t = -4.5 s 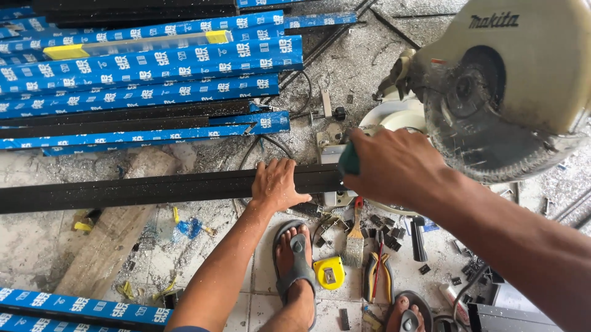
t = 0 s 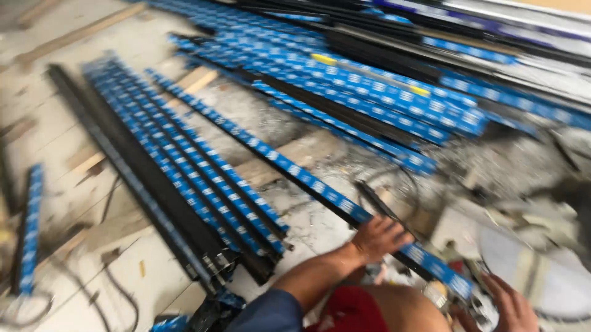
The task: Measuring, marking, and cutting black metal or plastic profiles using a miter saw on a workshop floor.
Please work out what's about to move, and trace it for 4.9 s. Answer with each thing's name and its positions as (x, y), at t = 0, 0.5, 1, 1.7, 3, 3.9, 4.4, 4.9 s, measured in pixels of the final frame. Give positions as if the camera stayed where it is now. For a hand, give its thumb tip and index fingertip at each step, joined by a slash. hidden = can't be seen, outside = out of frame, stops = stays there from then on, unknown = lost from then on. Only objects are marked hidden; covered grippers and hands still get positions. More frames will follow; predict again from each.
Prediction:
black profile with blue film: (305, 177) (277, 162) (245, 134) (148, 160) stops
black profile with blue film: (217, 166) (217, 166) (217, 166) (217, 166) (246, 134) (232, 122) stops
black profile with blue film: hidden (183, 161) (183, 161) (183, 161) (183, 161) (221, 136) (213, 127) (213, 127)
dark profile with blue film: hidden (178, 169) (178, 169) (178, 169) (178, 169) (178, 169) (178, 169) (203, 161)
left hand: (396, 243)/(409, 237) (319, 188)/(303, 201) (275, 132)/(252, 148) (169, 161)/(140, 169) (181, 166)/(153, 177) (174, 164)/(154, 175) (172, 164)/(150, 175) (174, 164)/(148, 177)
right hand: (448, 301)/(475, 267) (432, 221)/(427, 195) (388, 196)/(388, 168) (287, 226)/(295, 204) (323, 212)/(341, 199) (300, 224)/(304, 208) (249, 250)/(255, 239) (271, 240)/(275, 225)

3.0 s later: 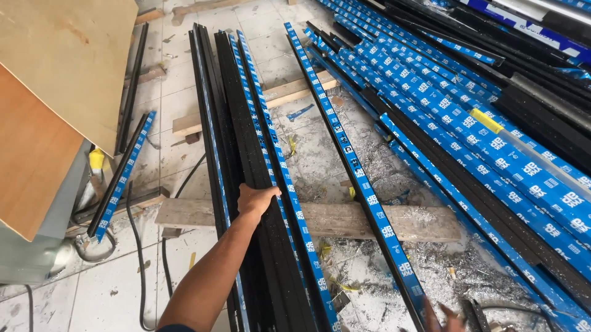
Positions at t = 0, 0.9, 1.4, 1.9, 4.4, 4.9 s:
black profile with blue film: (284, 175) (334, 177) (339, 179) stops
dark profile with blue film: (269, 175) (269, 175) (269, 175) (295, 181) (326, 182) (326, 182)
left hand: (277, 192)/(245, 187) (273, 190)/(247, 188) (271, 190)/(244, 187) (272, 190)/(241, 187) (289, 211)/(261, 205) (288, 205)/(261, 195)
right hand: (411, 313)/(440, 307) (378, 317)/(387, 293) (306, 311)/(315, 294) (339, 323)/(347, 299) unknown

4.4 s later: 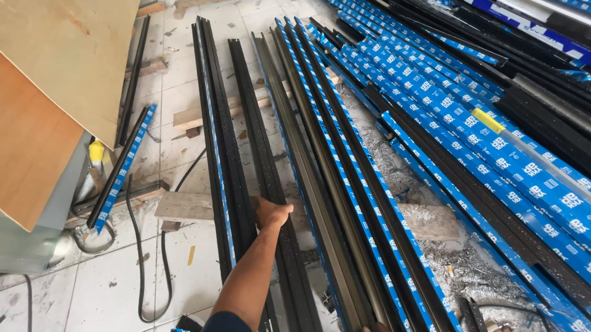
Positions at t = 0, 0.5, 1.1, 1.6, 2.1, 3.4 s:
black profile with blue film: (266, 175) (259, 176) (259, 189) (258, 174) (270, 178) (277, 178)
black profile with blue film: (235, 180) (235, 180) (233, 193) (238, 176) (253, 179) (261, 176)
left hand: (290, 208)/(262, 202) (289, 202)/(263, 192) (252, 226)/(224, 197) (270, 218)/(247, 197) (278, 217)/(247, 203) (249, 253)/(234, 264)

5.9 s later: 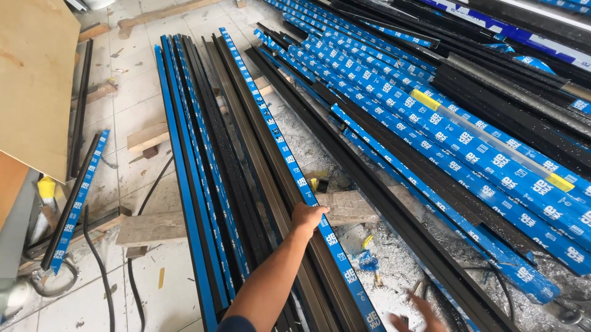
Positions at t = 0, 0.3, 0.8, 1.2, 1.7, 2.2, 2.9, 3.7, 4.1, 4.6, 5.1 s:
black profile with blue film: (369, 184) (369, 184) (369, 184) (369, 184) (369, 184) (369, 184) (369, 184) (369, 184) (369, 184) (421, 235) (454, 266)
black profile with blue film: (297, 184) (291, 178) (288, 180) (269, 180) (272, 185) (272, 182) (268, 180) (263, 180) (272, 188) hidden hidden
left hand: (328, 207)/(309, 209) (320, 213)/(295, 208) (322, 218)/(296, 213) (301, 216)/(274, 214) (296, 218)/(274, 220) (314, 218)/(274, 200) (313, 216)/(277, 192) (308, 220)/(277, 193) (329, 230)/(317, 204) (442, 300)/(471, 281) (476, 324)/(502, 293)
right hand: (390, 318)/(405, 292) (337, 300)/(359, 271) (343, 312)/(370, 280) (318, 309)/(338, 282) (314, 324)/(341, 281) (334, 308)/(341, 281) (319, 331)/(337, 282) (308, 324)/(332, 275) outside/(463, 308) outside outside

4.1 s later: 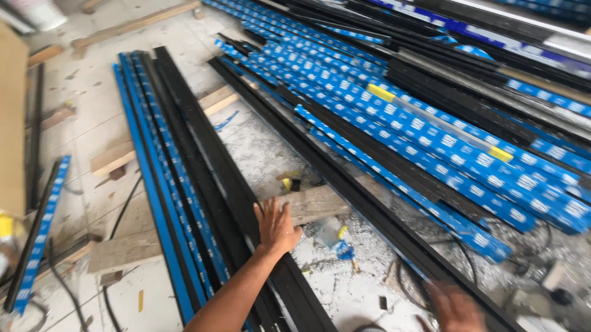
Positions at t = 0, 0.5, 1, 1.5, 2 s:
black profile with blue film: (351, 189) (387, 219) (420, 245) (424, 243) (424, 243)
left hand: (302, 227)/(287, 203) (412, 277)/(435, 255) (442, 294)/(462, 262) outside outside
right hand: (414, 313)/(426, 280) outside outside outside outside

